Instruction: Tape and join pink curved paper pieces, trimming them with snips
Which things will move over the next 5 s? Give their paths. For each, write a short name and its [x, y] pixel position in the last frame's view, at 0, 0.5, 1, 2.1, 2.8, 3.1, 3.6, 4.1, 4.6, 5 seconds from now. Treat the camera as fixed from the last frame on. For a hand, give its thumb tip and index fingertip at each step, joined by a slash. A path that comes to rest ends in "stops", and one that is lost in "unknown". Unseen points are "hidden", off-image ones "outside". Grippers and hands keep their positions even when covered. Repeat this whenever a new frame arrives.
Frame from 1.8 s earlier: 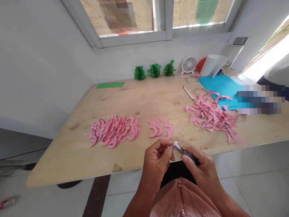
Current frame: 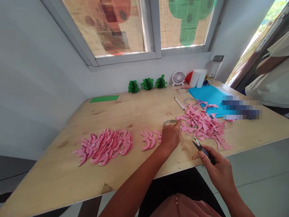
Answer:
blue-handled thread snips: [204, 152] [191, 158] [184, 162] [183, 164] [181, 163] [181, 163] [182, 164] [181, 164] [181, 163] [179, 162]
left hand: [179, 131]/[181, 121] [173, 144]/[176, 147] [174, 151]/[173, 154] [167, 157]/[174, 152] [165, 156]/[163, 141] [168, 161]/[171, 142] [168, 161]/[174, 144] [168, 160]/[178, 144] [168, 160]/[178, 144] [166, 156]/[160, 134]
right hand: [199, 153]/[198, 149] [187, 160]/[186, 154] [181, 165]/[180, 159] [179, 167]/[177, 161] [178, 166]/[176, 159] stops

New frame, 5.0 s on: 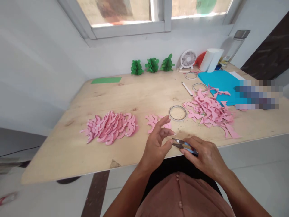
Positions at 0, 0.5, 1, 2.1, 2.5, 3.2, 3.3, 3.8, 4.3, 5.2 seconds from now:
blue-handled thread snips: [186, 146] [187, 146] [189, 146] [190, 145] [187, 146] [187, 147] [187, 147] [187, 148] [191, 153] [192, 147]
left hand: [174, 140]/[169, 118] [174, 135]/[172, 131] [177, 135]/[176, 129] [177, 139]/[180, 129] [177, 140]/[180, 129] [177, 140]/[180, 130] [177, 140]/[180, 130] [179, 142]/[182, 131] [180, 144]/[184, 132] [179, 139]/[180, 129]
right hand: [183, 149]/[182, 144] [186, 149]/[185, 143] [186, 149]/[186, 143] [188, 143]/[182, 142] [188, 143]/[182, 144] [187, 144]/[183, 147] [187, 143]/[184, 147] [188, 145]/[186, 150] [190, 148]/[190, 153] [193, 146]/[192, 131]

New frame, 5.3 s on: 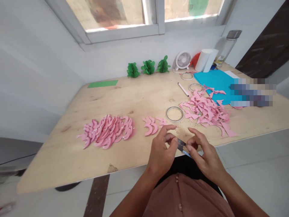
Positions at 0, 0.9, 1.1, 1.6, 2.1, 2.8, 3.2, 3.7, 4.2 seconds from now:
blue-handled thread snips: [184, 148] [185, 124] [184, 124] stops
pink double-curved paper piece: [163, 122] [163, 122] [163, 122] [163, 122] [160, 127] [165, 130] [168, 125] [175, 124] [164, 134]
left hand: [176, 139]/[177, 130] [156, 138]/[154, 130] [153, 139]/[152, 130] [152, 138]/[148, 129] [160, 144]/[158, 127] [160, 143]/[158, 128] [160, 143]/[158, 128] [160, 143]/[158, 128] [157, 134]/[152, 125]
right hand: [189, 146]/[188, 130] [188, 120]/[190, 109] [187, 120]/[188, 110] [175, 127]/[173, 117] [166, 126]/[165, 117] [176, 126]/[175, 113] [178, 127]/[180, 113] [180, 129]/[183, 112] [172, 139]/[175, 121]

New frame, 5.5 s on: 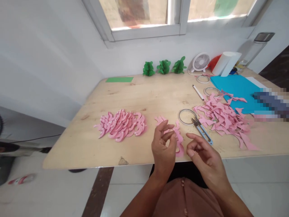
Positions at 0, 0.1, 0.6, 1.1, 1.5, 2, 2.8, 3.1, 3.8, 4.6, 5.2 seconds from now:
pink double-curved paper piece: [179, 142] [180, 141] [181, 141] [182, 142] [182, 142] [182, 145] [187, 149] [186, 154] [184, 157] [184, 157] [181, 146]
left hand: [175, 135]/[168, 123] [175, 136]/[169, 123] [176, 138]/[173, 124] [177, 139]/[173, 125] [176, 138]/[174, 125] [177, 139]/[173, 125] [182, 145]/[181, 130] [182, 144]/[180, 128] [179, 141]/[170, 127] [179, 139]/[170, 127] [175, 133]/[168, 122]
right hand: [188, 148]/[187, 134] [186, 149]/[184, 136] [184, 148]/[180, 136] [185, 148]/[181, 137] [184, 149]/[180, 137] [192, 144]/[189, 135] [187, 142]/[186, 143] [188, 143]/[186, 144] [192, 141]/[187, 138] [187, 145]/[186, 147] [186, 147]/[189, 133]

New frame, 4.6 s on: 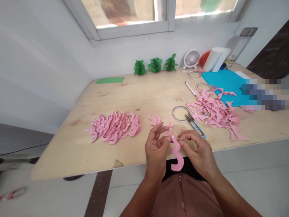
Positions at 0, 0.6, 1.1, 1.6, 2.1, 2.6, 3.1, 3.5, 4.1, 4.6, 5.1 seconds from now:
pink double-curved paper piece: [177, 153] [174, 143] [179, 137] [179, 135] [179, 134] [180, 135] [180, 134] [180, 135] [180, 136] [180, 137] [178, 134]
left hand: [172, 136]/[163, 125] [168, 131]/[160, 120] [173, 136]/[161, 123] [174, 137]/[164, 123] [173, 137]/[168, 122] [175, 138]/[169, 123] [177, 138]/[169, 122] [177, 138]/[169, 122] [178, 139]/[169, 124] [177, 140]/[169, 124] [175, 138]/[162, 121]
right hand: [180, 141]/[180, 143] [180, 143]/[182, 130] [182, 138]/[188, 124] [185, 137]/[187, 129] [183, 138]/[182, 138] [182, 138]/[181, 139] [182, 138]/[182, 139] [182, 138]/[182, 139] [182, 139]/[181, 140] [183, 140]/[180, 140] [184, 142]/[179, 137]

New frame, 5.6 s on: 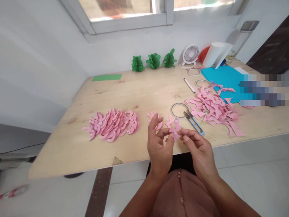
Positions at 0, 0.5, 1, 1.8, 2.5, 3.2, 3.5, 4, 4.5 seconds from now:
pink double-curved paper piece: [176, 130] [178, 130] [177, 130] [183, 132] [180, 127] [178, 127] [180, 127] [183, 131] [177, 125]
left hand: [173, 134]/[158, 116] [175, 134]/[161, 116] [174, 133]/[162, 117] [170, 132]/[162, 120] [174, 137]/[162, 122] [173, 138]/[163, 123] [175, 139]/[164, 124] [176, 140]/[167, 125] [172, 138]/[162, 123]
right hand: [184, 136]/[180, 132] [178, 133]/[179, 137] [177, 134]/[178, 136] [181, 132]/[184, 135] [180, 128]/[182, 128] [182, 124]/[182, 121] [182, 129]/[178, 126] [179, 131]/[177, 132] [184, 136]/[185, 138]

